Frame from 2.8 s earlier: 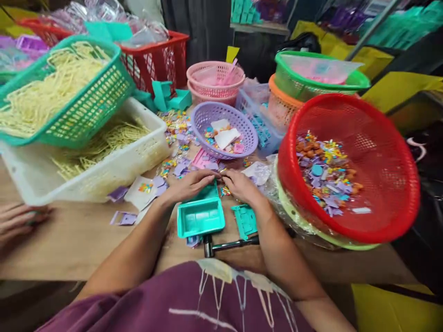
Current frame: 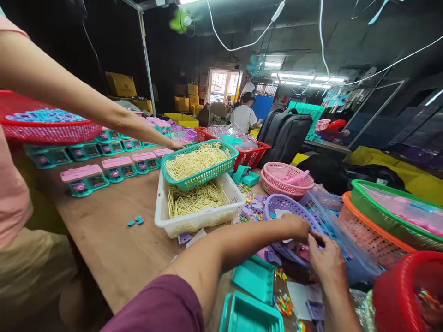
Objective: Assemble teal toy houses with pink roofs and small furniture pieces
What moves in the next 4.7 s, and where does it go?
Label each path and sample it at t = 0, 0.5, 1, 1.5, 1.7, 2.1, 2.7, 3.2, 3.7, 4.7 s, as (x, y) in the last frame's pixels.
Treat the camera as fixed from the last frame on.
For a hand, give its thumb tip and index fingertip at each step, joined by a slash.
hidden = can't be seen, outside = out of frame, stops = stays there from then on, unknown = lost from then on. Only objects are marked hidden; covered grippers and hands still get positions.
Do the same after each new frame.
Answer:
cream plastic part frames: hidden hidden hidden (228, 188) (239, 206) (238, 205) (245, 197) (241, 208) (243, 219) (240, 239)
left hand: (317, 245)/(314, 239) (225, 195)/(224, 189) unknown
right hand: (309, 234)/(306, 232) (273, 207)/(270, 204) (258, 209)/(255, 209) (259, 208)/(255, 205) (249, 204)/(246, 199) (237, 216)/(238, 197) (245, 202)/(242, 207) (242, 202)/(241, 207) (242, 209)/(241, 212) (244, 218)/(233, 213)

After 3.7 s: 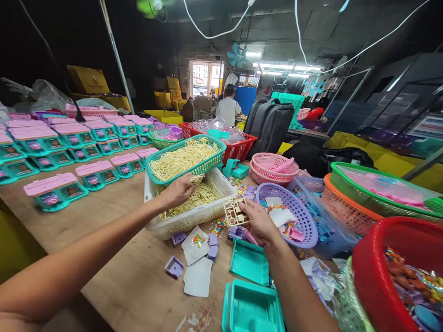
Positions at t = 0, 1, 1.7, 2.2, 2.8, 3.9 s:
cream plastic part frames: (236, 211) (234, 231) (281, 294) (258, 231) (255, 239) (202, 183)
left hand: (200, 187)/(201, 188) (228, 227)/(233, 220) (265, 305)/(283, 290) (255, 225)/(258, 220) (261, 240)/(259, 223) (170, 161)/(168, 162)
right hand: (234, 202)/(233, 205) (236, 210)/(226, 207) (264, 254)/(255, 241) (268, 225)/(255, 214) (259, 236)/(249, 217) (199, 176)/(201, 177)

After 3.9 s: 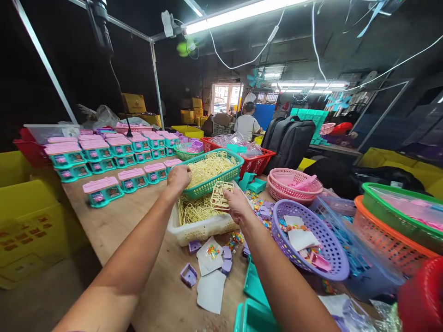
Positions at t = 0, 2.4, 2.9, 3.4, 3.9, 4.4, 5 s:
cream plastic part frames: (221, 195) (352, 318) (365, 314) (360, 325) (357, 324) outside outside
small bag of colorful pieces: hidden (347, 306) (352, 305) (351, 310) (348, 309) (332, 323) outside
small white sticker sheet: hidden hidden hidden (316, 240) (313, 240) (315, 275) (305, 295)
left hand: (194, 172)/(192, 173) outside/(333, 301) outside/(345, 325) (315, 243)/(307, 236) (318, 244)/(310, 240) (314, 271)/(304, 264) (307, 288)/(303, 282)
right hand: (219, 187)/(220, 188) (366, 311)/(334, 289) (346, 302)/(341, 285) (349, 311)/(342, 294) (344, 311)/(339, 294) outside/(316, 315) outside/(327, 308)

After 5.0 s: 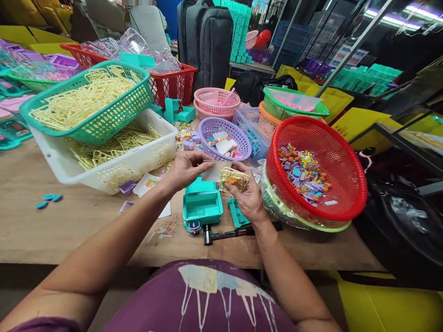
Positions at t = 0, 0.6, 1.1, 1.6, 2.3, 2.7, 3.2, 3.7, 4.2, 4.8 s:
pink toy roof: (205, 162) (205, 162) (205, 162) (205, 162) (205, 162) (205, 162) (205, 162) (205, 162) (205, 162) (214, 120)
cream plastic part frames: (235, 178) (197, 199) (198, 199) (201, 203) (213, 203) (210, 204) (206, 201) (210, 200) stops
small bag of colorful pieces: (232, 183) (200, 203) hidden hidden hidden hidden hidden hidden hidden hidden
left hand: (215, 166)/(215, 166) (181, 184)/(193, 185) (189, 195)/(195, 188) (195, 193)/(200, 190) (208, 198)/(204, 193) (203, 196)/(202, 193) (201, 187)/(207, 179) unknown
right hand: (228, 184)/(228, 172) (202, 202)/(186, 187) (204, 197)/(203, 197) (206, 197)/(205, 198) (220, 212)/(216, 196) (217, 211)/(216, 202) (207, 213)/(206, 187) (218, 175)/(217, 163) (222, 177)/(219, 171) (220, 179)/(216, 175)

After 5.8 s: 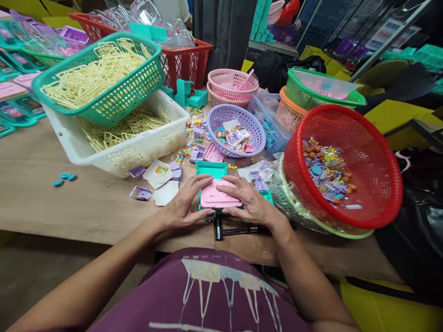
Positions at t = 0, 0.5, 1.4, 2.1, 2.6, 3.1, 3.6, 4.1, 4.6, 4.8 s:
teal toy house body: (215, 211) (214, 212) (197, 221) (192, 225) (193, 226) (192, 215) (211, 212) stops
pink toy roof: (220, 195) (217, 197) (194, 202) (191, 206) (190, 210) (211, 200) (218, 190) (215, 192) (218, 196) (218, 196)
left hand: (211, 211)/(217, 180) (208, 208)/(214, 183) (195, 185)/(194, 176) (181, 230)/(198, 181) (177, 228)/(201, 195) (191, 229)/(206, 189) (220, 218)/(207, 179) (208, 184)/(209, 183) (207, 182)/(207, 178) (217, 188)/(220, 171)
right hand: (224, 212)/(217, 186) (221, 215)/(212, 194) (210, 193)/(219, 195) (193, 235)/(194, 183) (197, 220)/(181, 197) (209, 223)/(191, 179) (206, 195)/(227, 174) (203, 198)/(223, 171) (226, 177)/(223, 162) (220, 184)/(216, 171)

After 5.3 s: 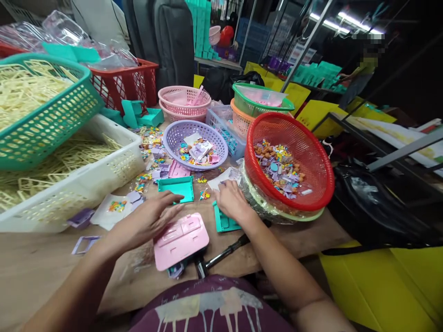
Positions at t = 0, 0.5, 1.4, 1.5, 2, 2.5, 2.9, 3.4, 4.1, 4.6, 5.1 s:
pink toy roof: (181, 241) (181, 241) (181, 241) (181, 241) (181, 241) (181, 241) (181, 241) (181, 241) (180, 234) (177, 235) (170, 235)
orange toy bear figure: hidden hidden hidden hidden hidden hidden (281, 156) (211, 216) (193, 262) (193, 253) (191, 244)
left hand: (181, 212)/(184, 203) (186, 175)/(192, 177) (271, 149)/(272, 155) (268, 152)/(268, 157) (272, 150)/(271, 151) (281, 151)/(276, 149) (277, 166)/(269, 163) (215, 223)/(208, 222) (180, 248)/(187, 220) (175, 249)/(183, 225) (178, 245)/(182, 225)
right hand: (214, 192)/(216, 192) (204, 160)/(204, 160) (286, 165)/(283, 160) (287, 169)/(284, 163) (305, 150)/(302, 159) (344, 151)/(330, 153) (287, 186)/(284, 173) (215, 222)/(208, 207) (196, 261)/(192, 261) (199, 232)/(191, 232) (209, 251)/(210, 239)

